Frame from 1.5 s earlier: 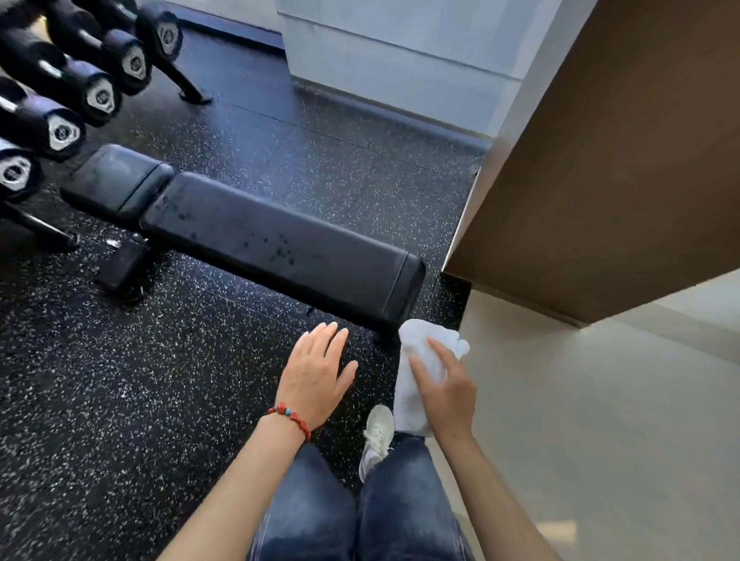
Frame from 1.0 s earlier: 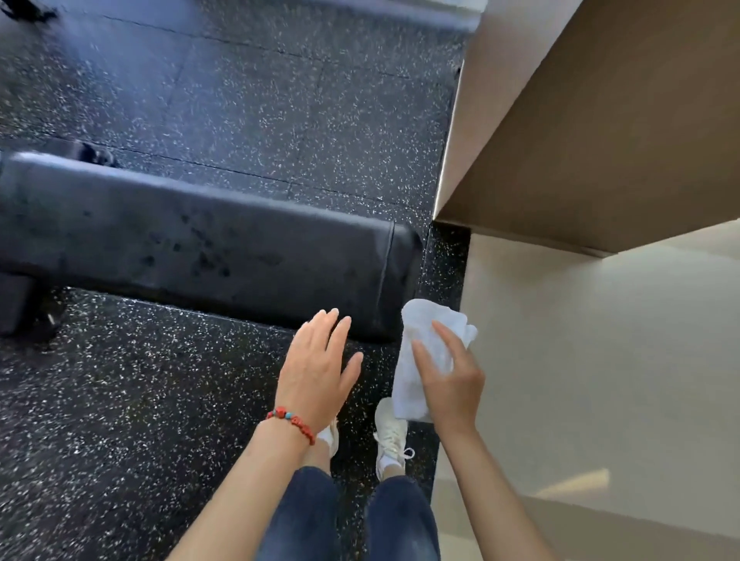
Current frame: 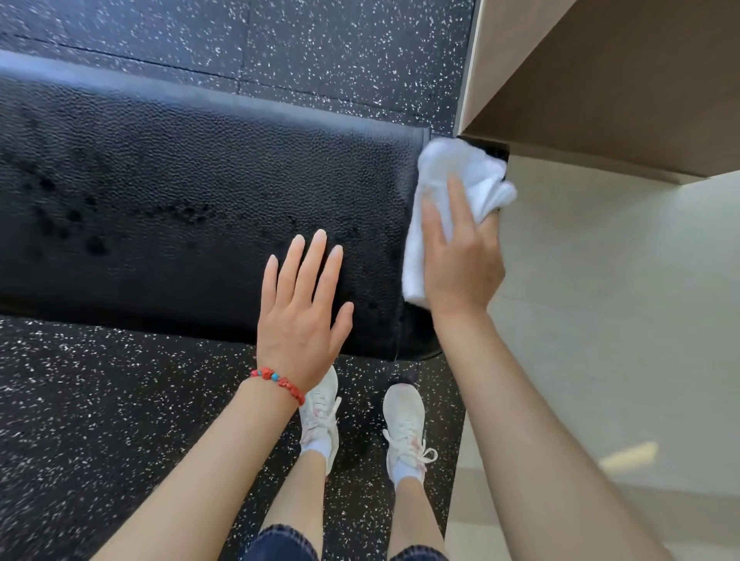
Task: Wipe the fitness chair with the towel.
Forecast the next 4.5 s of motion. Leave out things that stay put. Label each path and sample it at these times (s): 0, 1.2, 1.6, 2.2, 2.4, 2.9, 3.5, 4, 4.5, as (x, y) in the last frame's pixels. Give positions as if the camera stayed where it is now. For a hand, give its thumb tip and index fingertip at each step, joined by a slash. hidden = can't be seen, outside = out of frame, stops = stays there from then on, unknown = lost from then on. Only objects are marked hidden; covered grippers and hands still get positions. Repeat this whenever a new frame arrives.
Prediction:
white towel: (449, 214) (398, 184) (371, 257) (249, 159) (370, 184) (338, 218) (324, 254) (230, 244) (143, 237)
left hand: (343, 294)/(330, 245) (283, 271)/(272, 222) (280, 270)/(270, 223) (129, 208)/(120, 159) (131, 208)/(123, 159) (97, 208)/(92, 156) (29, 268)/(20, 219) (30, 269)/(21, 220) outside
right hand: (427, 209)/(449, 183) (377, 169)/(398, 150) (352, 243)/(373, 222) (228, 137)/(255, 121) (347, 166)/(370, 151) (324, 202)/(345, 191) (302, 234)/(330, 224) (215, 226)/(238, 209) (128, 222)/(151, 203)

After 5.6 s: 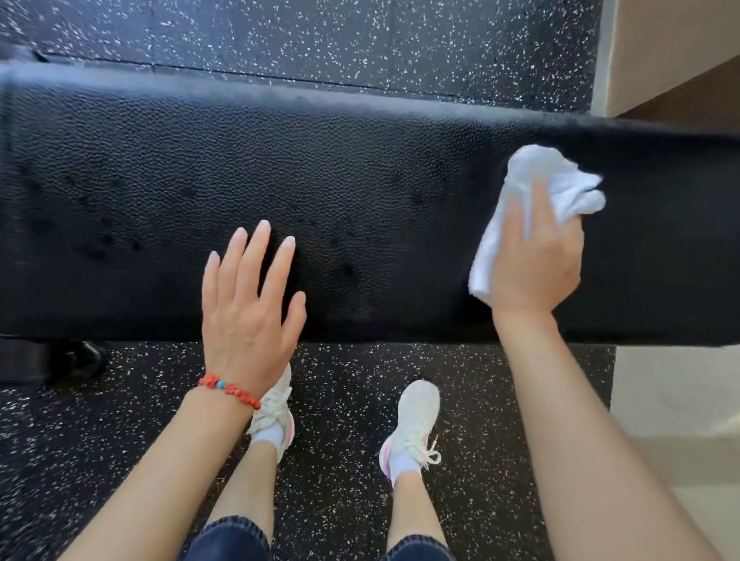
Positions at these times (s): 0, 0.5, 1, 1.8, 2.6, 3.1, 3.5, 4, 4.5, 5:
white towel: (532, 217) (479, 166) (428, 203) (254, 271) (147, 243) (77, 184) (54, 143) outside outside outside
left hand: (291, 286)/(281, 239) (274, 284)/(265, 238) (227, 296)/(221, 246) (188, 310)/(178, 262) (57, 302)/(56, 253) outside outside outside outside outside
right hand: (517, 197)/(542, 179) (459, 140)/(484, 116) (418, 190)/(437, 162) (234, 253)/(254, 229) (135, 233)/(149, 208) (53, 166)/(82, 151) (5, 120)/(44, 94) outside outside outside

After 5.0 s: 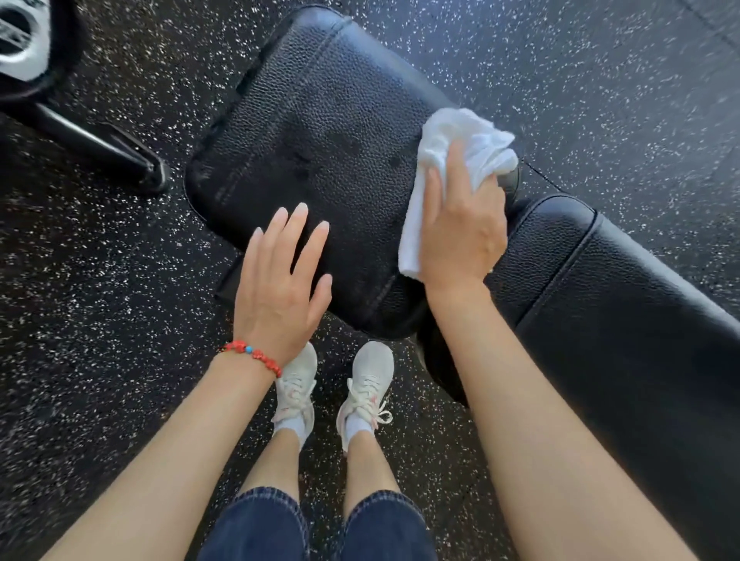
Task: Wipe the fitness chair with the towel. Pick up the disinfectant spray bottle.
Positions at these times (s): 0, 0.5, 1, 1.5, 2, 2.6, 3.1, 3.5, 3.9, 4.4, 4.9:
white towel: (453, 185) (419, 142) (381, 124) (275, 130) (244, 167) (314, 299) (291, 283) (73, 287) hidden hidden hidden
left hand: (321, 266)/(315, 223) (282, 249)/(270, 204) (230, 231)/(218, 188) (185, 248)/(176, 212) (166, 243)/(156, 208) (193, 258)/(189, 231) (115, 258)/(121, 209) outside unknown
right hand: (428, 167)/(454, 152) (395, 120)/(421, 92) (355, 112)/(376, 80) (246, 123)/(261, 95) (235, 161)/(238, 126) (300, 304)/(312, 279) (264, 253)/(294, 217) unknown

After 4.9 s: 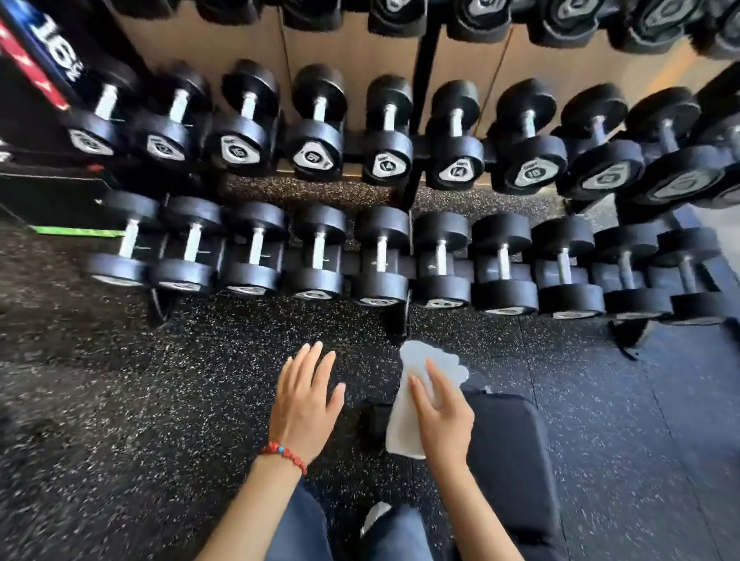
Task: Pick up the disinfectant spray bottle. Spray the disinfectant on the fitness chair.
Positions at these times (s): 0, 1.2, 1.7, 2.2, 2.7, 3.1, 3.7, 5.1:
white towel: (423, 393) outside outside outside outside outside outside outside
left hand: (340, 381)/(329, 364) outside outside outside outside outside outside outside
right hand: (410, 381)/(423, 365) outside outside outside outside outside outside outside

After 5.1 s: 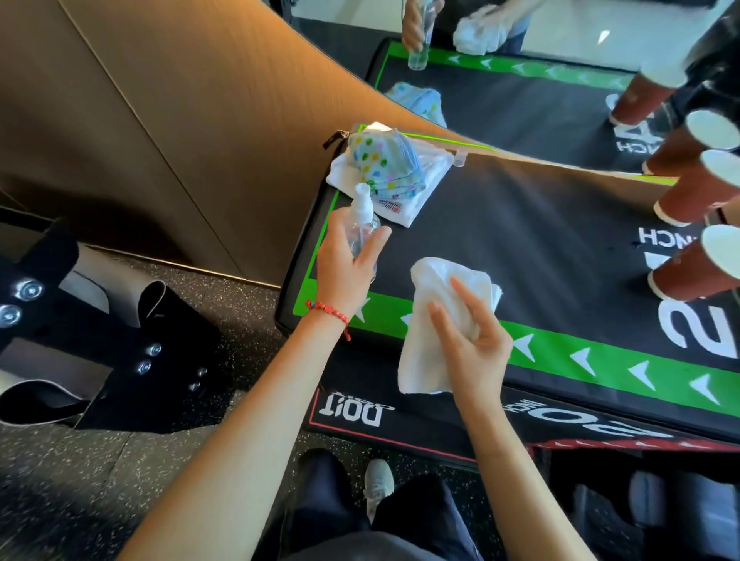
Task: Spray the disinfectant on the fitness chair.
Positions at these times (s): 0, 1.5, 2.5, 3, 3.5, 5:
white towel: (445, 322) outside hidden hidden hidden hidden
small clear spray bottle: (362, 234) outside hidden outside outside hidden

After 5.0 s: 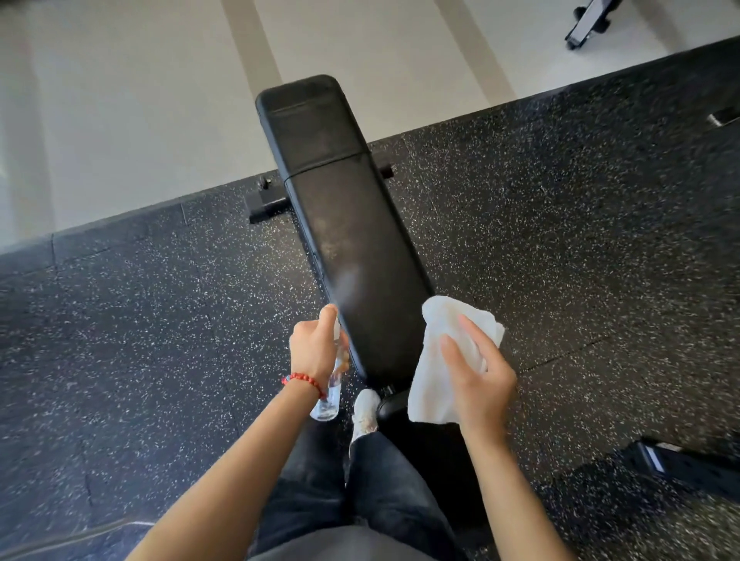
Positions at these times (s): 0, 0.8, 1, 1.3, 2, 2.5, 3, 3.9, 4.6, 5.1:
white towel: (451, 356) (313, 160) (285, 121) (283, 79) outside outside outside outside outside outside
small clear spray bottle: (330, 372) (226, 179) (210, 144) (214, 118) (134, 24) outside outside outside outside outside
left hand: (331, 308)/(345, 344) (234, 119)/(248, 160) (219, 89)/(235, 130) (217, 61)/(234, 107) outside/(157, 24) outside outside outside outside outside
right hand: (441, 334)/(457, 317) (314, 150)/(319, 126) (285, 112)/(289, 85) (283, 70)/(286, 45) outside outside outside outside outside outside

